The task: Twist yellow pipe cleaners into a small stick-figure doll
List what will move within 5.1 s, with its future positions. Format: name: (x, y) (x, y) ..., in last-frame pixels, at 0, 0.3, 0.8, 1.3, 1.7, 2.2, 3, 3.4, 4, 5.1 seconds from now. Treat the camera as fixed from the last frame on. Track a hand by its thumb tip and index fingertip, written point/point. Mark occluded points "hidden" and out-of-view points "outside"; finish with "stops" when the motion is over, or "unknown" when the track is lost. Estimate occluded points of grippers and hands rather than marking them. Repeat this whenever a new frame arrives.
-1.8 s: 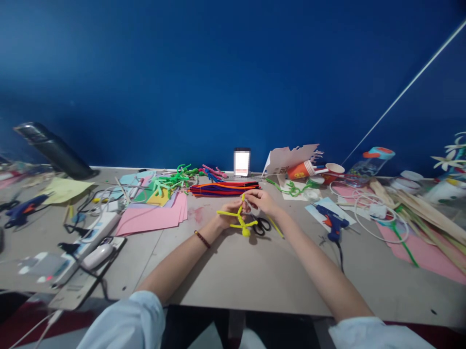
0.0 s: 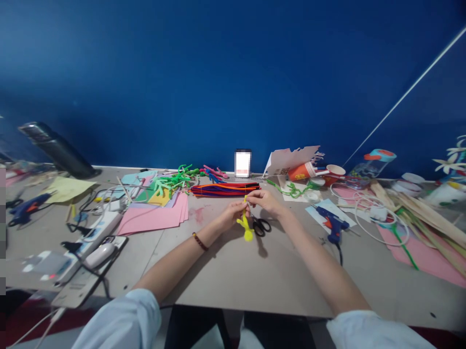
yellow pipe cleaner stick figure: (245, 219) (240, 216) (241, 220) (242, 216) (247, 211) (243, 214) (243, 218) (240, 214) (242, 217) (248, 210)
left hand: (249, 204)/(248, 212) (249, 202)/(246, 204) (246, 207)/(244, 214) (238, 197)/(244, 204) (247, 202)/(245, 203) (248, 202)/(246, 208) (249, 202)/(245, 203) (248, 202)/(249, 209) (242, 198)/(249, 207) (253, 192)/(254, 197)
right hand: (245, 200)/(246, 201) (244, 197)/(248, 200) (245, 203)/(244, 204) (245, 199)/(249, 200) (248, 195)/(252, 199) (246, 196)/(246, 198) (246, 196)/(248, 199) (246, 200)/(244, 200) (245, 198)/(247, 202) (254, 186)/(255, 190)

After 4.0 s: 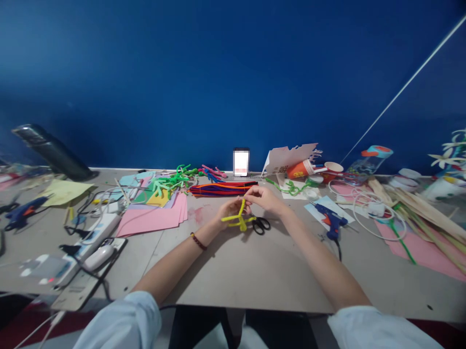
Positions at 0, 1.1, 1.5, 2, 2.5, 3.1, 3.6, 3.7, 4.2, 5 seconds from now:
yellow pipe cleaner stick figure: (241, 216) (247, 209) (244, 210) (237, 214) (243, 210) (242, 215) (245, 219) (248, 217) (244, 204) (244, 208)
left hand: (241, 197)/(248, 206) (251, 190)/(253, 196) (249, 192)/(249, 198) (250, 195)/(247, 203) (254, 196)/(247, 197) (250, 193)/(250, 202) (249, 195)/(249, 207) (251, 193)/(253, 204) (252, 193)/(249, 193) (249, 191)/(250, 195)
right hand: (244, 197)/(246, 200) (253, 185)/(254, 189) (251, 190)/(250, 190) (250, 192)/(248, 193) (249, 188)/(250, 191) (251, 190)/(247, 190) (250, 192)/(248, 193) (250, 191)/(248, 192) (250, 187)/(248, 189) (249, 188)/(246, 187)

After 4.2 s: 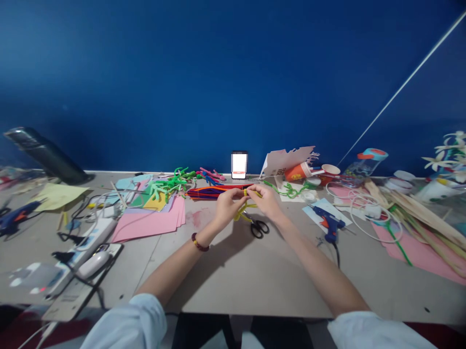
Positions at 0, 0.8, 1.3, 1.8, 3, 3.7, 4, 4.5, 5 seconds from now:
yellow pipe cleaner stick figure: (242, 207) (243, 211) (243, 209) (246, 211) (246, 215) (244, 224) (246, 220) (245, 210) (245, 217)
left hand: (250, 197)/(247, 197) (248, 195)/(248, 198) (249, 196)/(247, 196) (250, 195)/(249, 197) (249, 199)/(249, 200) (251, 205)/(249, 216) (249, 196)/(252, 205) (250, 196)/(250, 199) (250, 200)/(249, 205)

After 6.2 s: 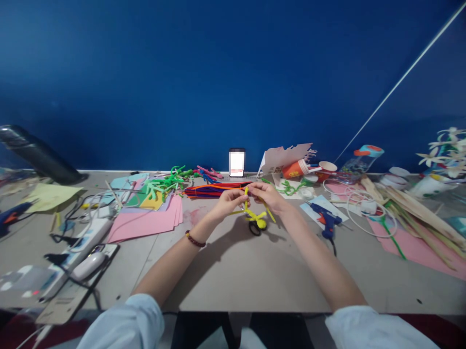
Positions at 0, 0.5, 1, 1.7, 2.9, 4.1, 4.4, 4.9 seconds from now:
yellow pipe cleaner stick figure: (250, 213) (251, 219) (245, 208) (243, 217) (241, 209) (242, 217) (248, 206) (243, 211)

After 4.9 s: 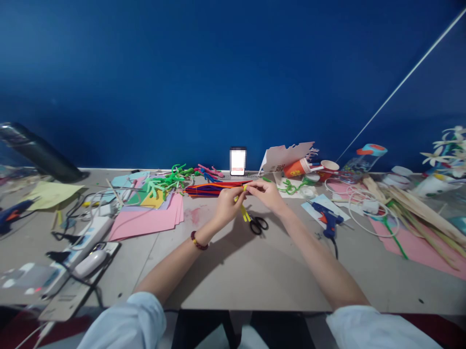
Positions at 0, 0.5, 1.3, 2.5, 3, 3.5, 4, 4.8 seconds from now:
yellow pipe cleaner stick figure: (244, 209) (240, 207) (246, 204) (248, 205) (247, 211) (244, 220) (245, 211) (243, 220)
left hand: (247, 193)/(248, 198) (250, 190)/(250, 197) (253, 195)/(247, 195) (252, 198)/(251, 202) (249, 191)/(247, 199) (249, 202)/(247, 213) (252, 193)/(245, 193) (247, 207)/(248, 209)
right hand: (246, 188)/(244, 188) (248, 187)/(247, 189) (247, 187)/(247, 191) (245, 190)/(246, 190) (246, 192)/(244, 188) (249, 197)/(249, 196) (248, 188)/(250, 189) (247, 200)/(247, 202)

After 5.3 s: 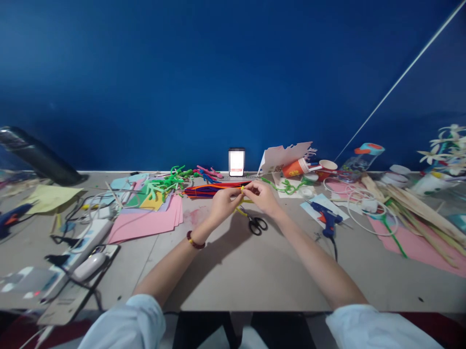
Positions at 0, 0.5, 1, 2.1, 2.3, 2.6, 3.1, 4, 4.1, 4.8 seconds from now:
yellow pipe cleaner stick figure: (240, 207) (243, 211) (243, 209) (250, 221) (250, 208) (248, 207) (249, 216) (248, 209) (244, 209) (245, 188)
left hand: (245, 194)/(245, 198) (249, 195)/(249, 202) (251, 195)/(248, 197) (250, 207)/(251, 213) (252, 199)/(252, 202) (249, 197)/(248, 200) (252, 196)/(253, 205) (251, 194)/(246, 198) (249, 193)/(245, 198) (240, 193)/(241, 201)
right hand: (243, 190)/(244, 192) (248, 192)/(246, 192) (248, 189)/(249, 191) (248, 201)/(248, 203) (247, 193)/(247, 194) (245, 190)/(246, 192) (249, 195)/(246, 190) (246, 190)/(247, 190) stops

